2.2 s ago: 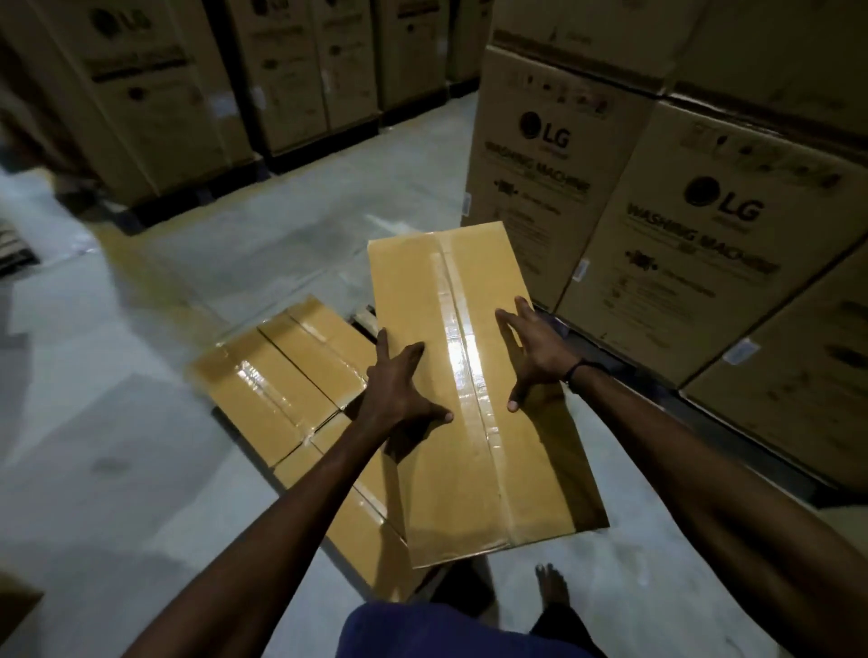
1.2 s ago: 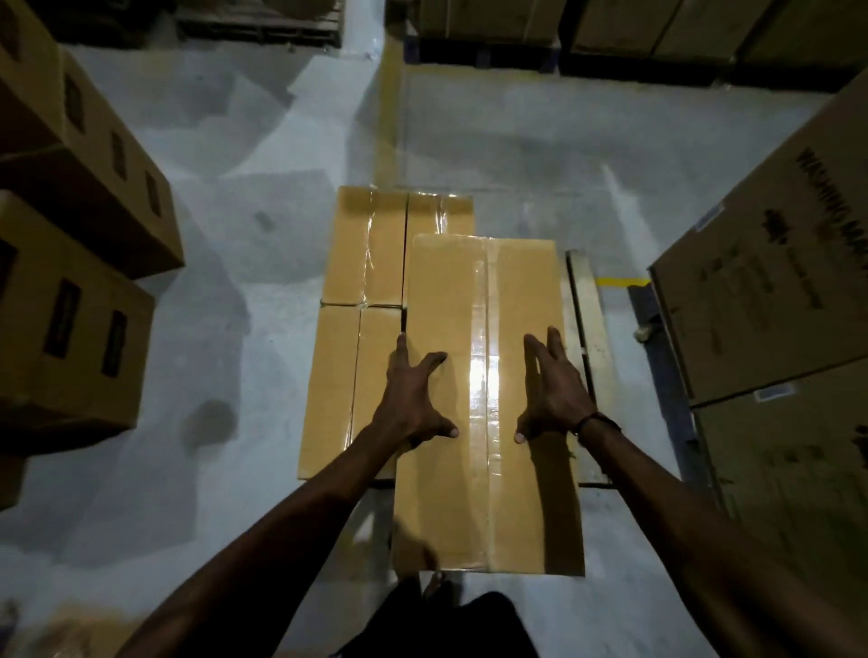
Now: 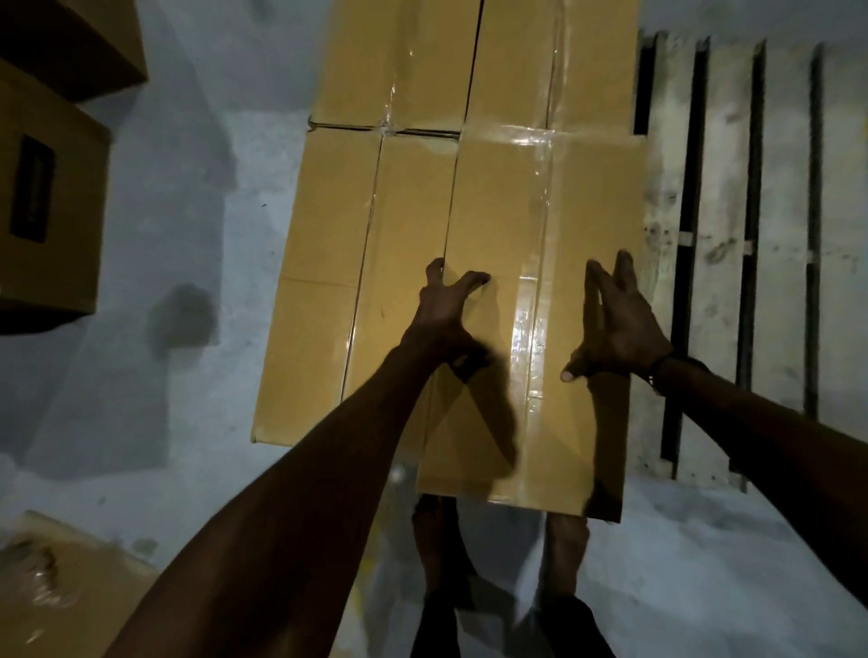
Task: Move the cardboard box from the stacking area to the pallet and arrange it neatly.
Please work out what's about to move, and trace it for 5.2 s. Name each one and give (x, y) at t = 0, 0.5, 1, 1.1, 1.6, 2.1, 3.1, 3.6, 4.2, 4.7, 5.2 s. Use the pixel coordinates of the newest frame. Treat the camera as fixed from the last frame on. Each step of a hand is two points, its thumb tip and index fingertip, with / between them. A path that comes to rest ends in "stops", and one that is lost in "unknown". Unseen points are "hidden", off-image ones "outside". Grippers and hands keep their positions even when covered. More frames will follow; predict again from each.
taped brown cardboard box: (538, 312) (528, 313) (526, 307) (528, 309) (525, 305) (532, 303) (529, 297) stops
left hand: (490, 357)/(480, 279) (479, 361)/(475, 280) (449, 401)/(455, 343) (437, 419)/(447, 368) (420, 476)/(430, 408) (420, 462)/(432, 400) outside unknown
right hand: (555, 382)/(593, 258) (546, 376)/(579, 267) (548, 419)/(573, 350) (542, 435)/(571, 370) (528, 486)/(570, 417) (526, 483)/(571, 409) outside unknown

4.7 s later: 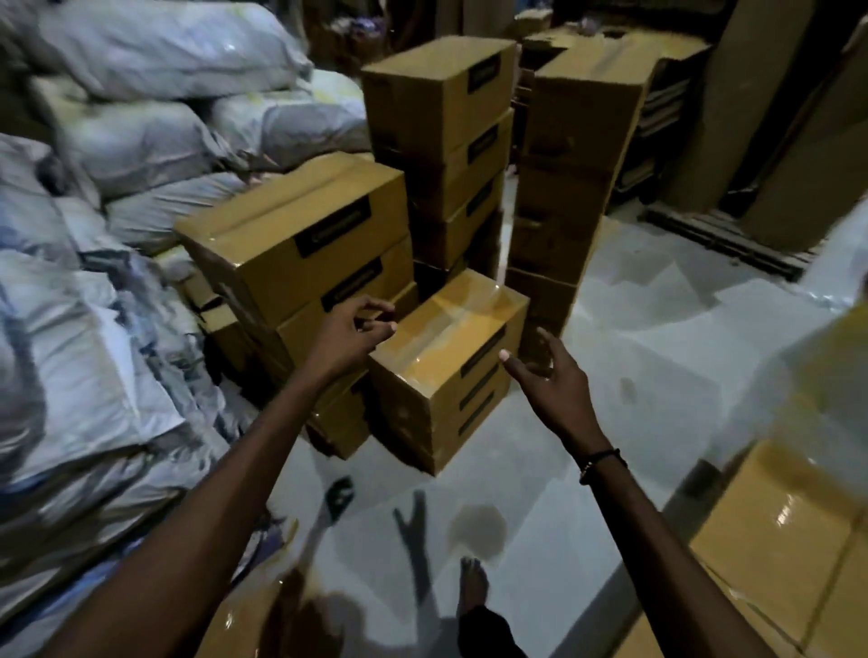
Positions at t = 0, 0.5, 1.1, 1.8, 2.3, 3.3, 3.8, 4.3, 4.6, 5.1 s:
taped brown cardboard box: (294, 231) (294, 231) (303, 229) (309, 238) (366, 262) outside outside outside outside outside
left hand: (394, 326)/(393, 310) (296, 196)/(290, 188) (270, 202)/(280, 179) (269, 205)/(298, 178) (324, 232)/(368, 198) (553, 619)/(702, 586) outside outside unknown
right hand: (505, 353)/(538, 325) (391, 218)/(412, 193) (291, 203)/(327, 181) (278, 218)/(331, 195) (320, 245)/(398, 223) outside outside unknown

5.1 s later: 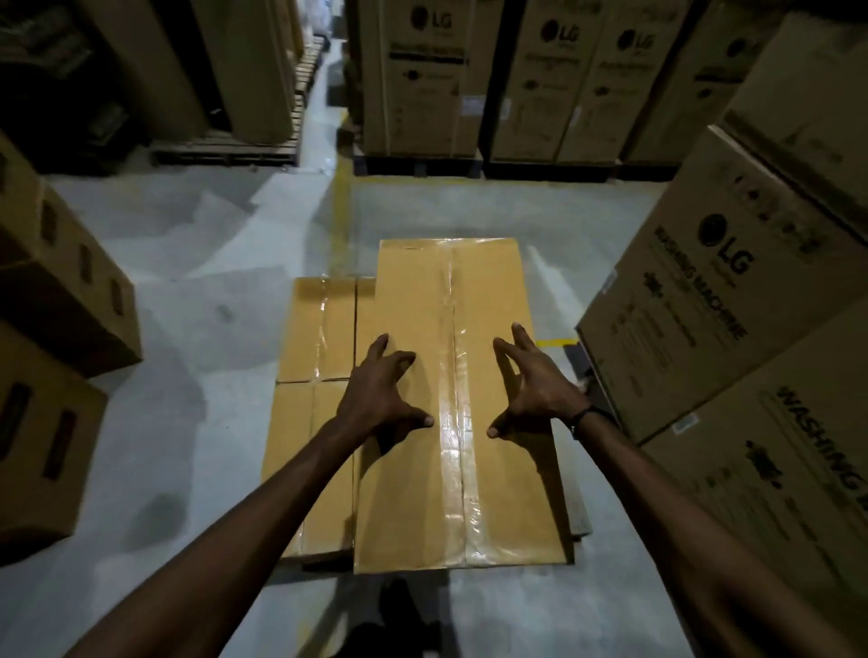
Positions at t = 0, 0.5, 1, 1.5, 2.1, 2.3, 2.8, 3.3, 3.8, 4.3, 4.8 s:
taped brown cardboard box: (457, 393) (414, 324) (413, 300) (463, 272) (484, 299) (474, 311) (456, 324) stops
left hand: (439, 426)/(410, 352) (394, 351)/(367, 294) (392, 319)/(367, 269) (453, 291)/(429, 256) (478, 317)/(462, 294) (465, 328)/(453, 306) (442, 340)/(430, 321) (439, 339)/(425, 324) (434, 367)/(426, 352) (441, 380)/(429, 358) (437, 376)/(430, 356)
right hand: (486, 434)/(499, 336) (439, 352)/(449, 268) (434, 320)/(444, 247) (482, 294)/(487, 243) (500, 318)/(501, 284) (488, 328)/(489, 296) (469, 339)/(470, 311) (467, 344)/(468, 316) (471, 368)/(476, 351) stops

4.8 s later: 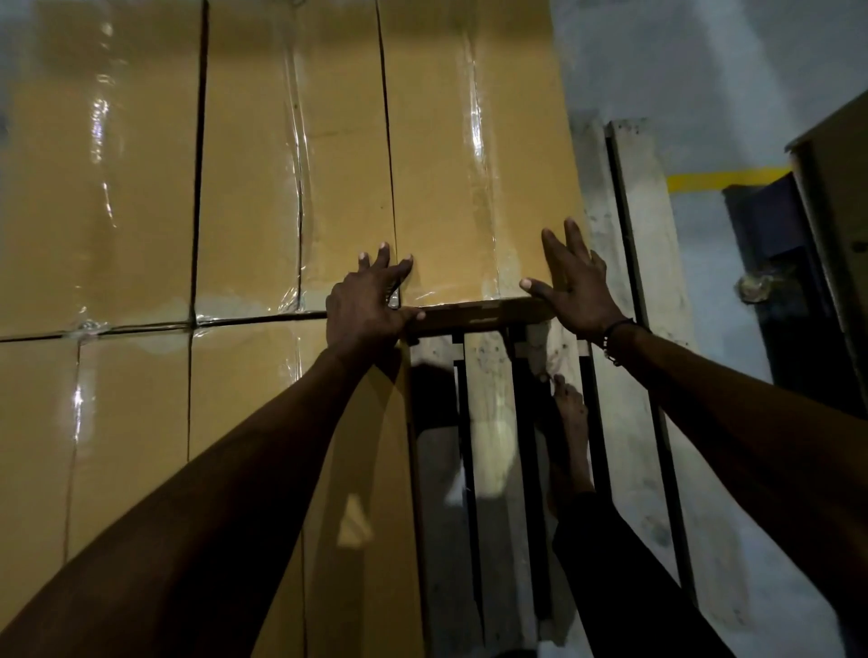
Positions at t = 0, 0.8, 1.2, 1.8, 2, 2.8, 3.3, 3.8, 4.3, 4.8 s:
taped brown cardboard box: (477, 152) (474, 133) stops
left hand: (428, 312)/(409, 249) (131, 592)/(44, 441) unknown
right hand: (524, 279)/(548, 231) (592, 405)/(584, 255) unknown

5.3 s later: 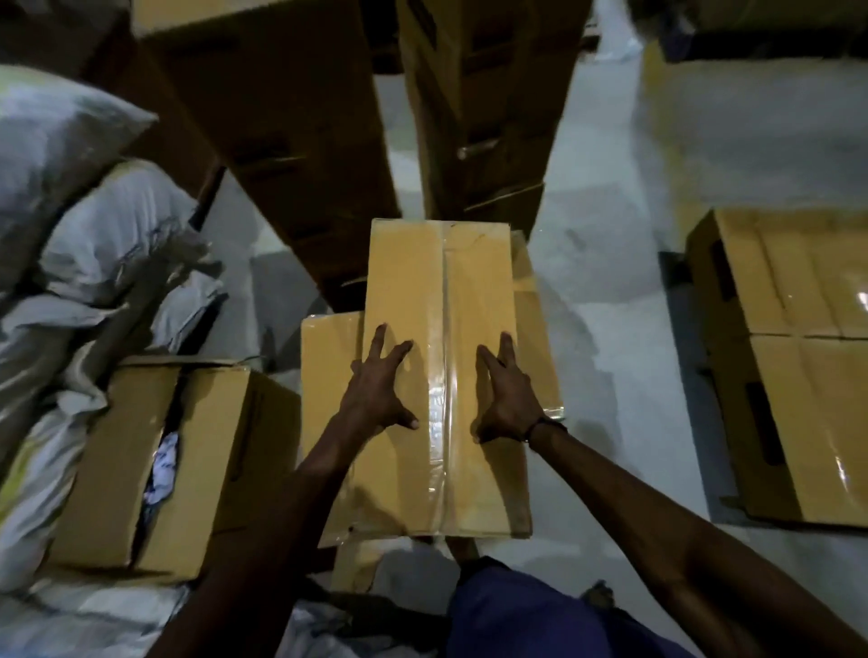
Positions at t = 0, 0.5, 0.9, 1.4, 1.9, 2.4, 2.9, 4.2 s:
taped brown cardboard box: (441, 373) (759, 410) outside outside outside outside outside outside
left hand: (421, 427)/(408, 339) (764, 478)/(773, 360) outside outside outside outside outside outside
right hand: (463, 445)/(486, 345) (815, 507)/outside outside outside outside outside outside outside

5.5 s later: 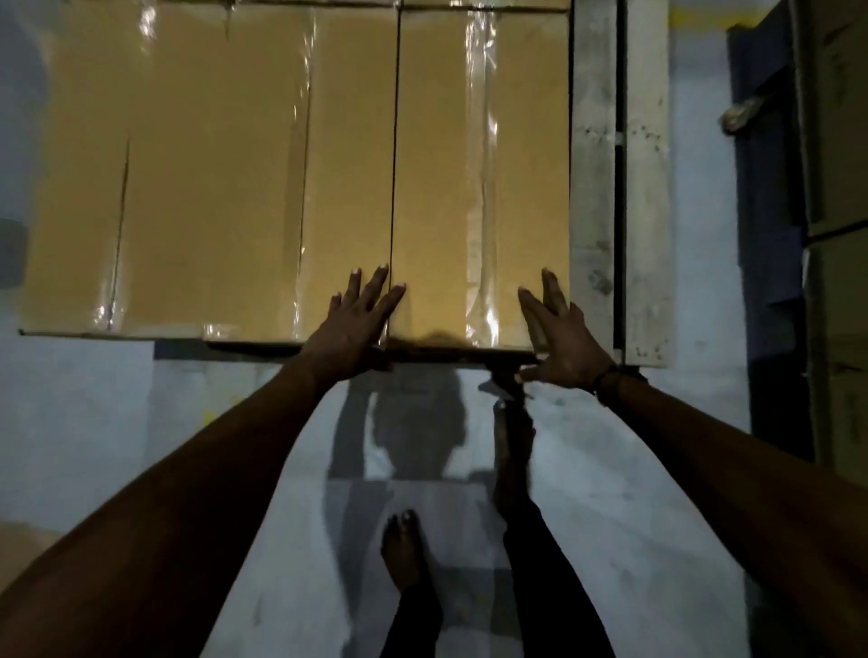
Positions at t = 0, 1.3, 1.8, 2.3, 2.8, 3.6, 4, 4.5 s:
taped brown cardboard box: (481, 176) (474, 147) (474, 147) (474, 147) (474, 147) hidden hidden hidden
left hand: (391, 368)/(398, 282) (89, 622)/(32, 457) unknown
right hand: (508, 378)/(526, 286) (778, 409)/(783, 199) unknown

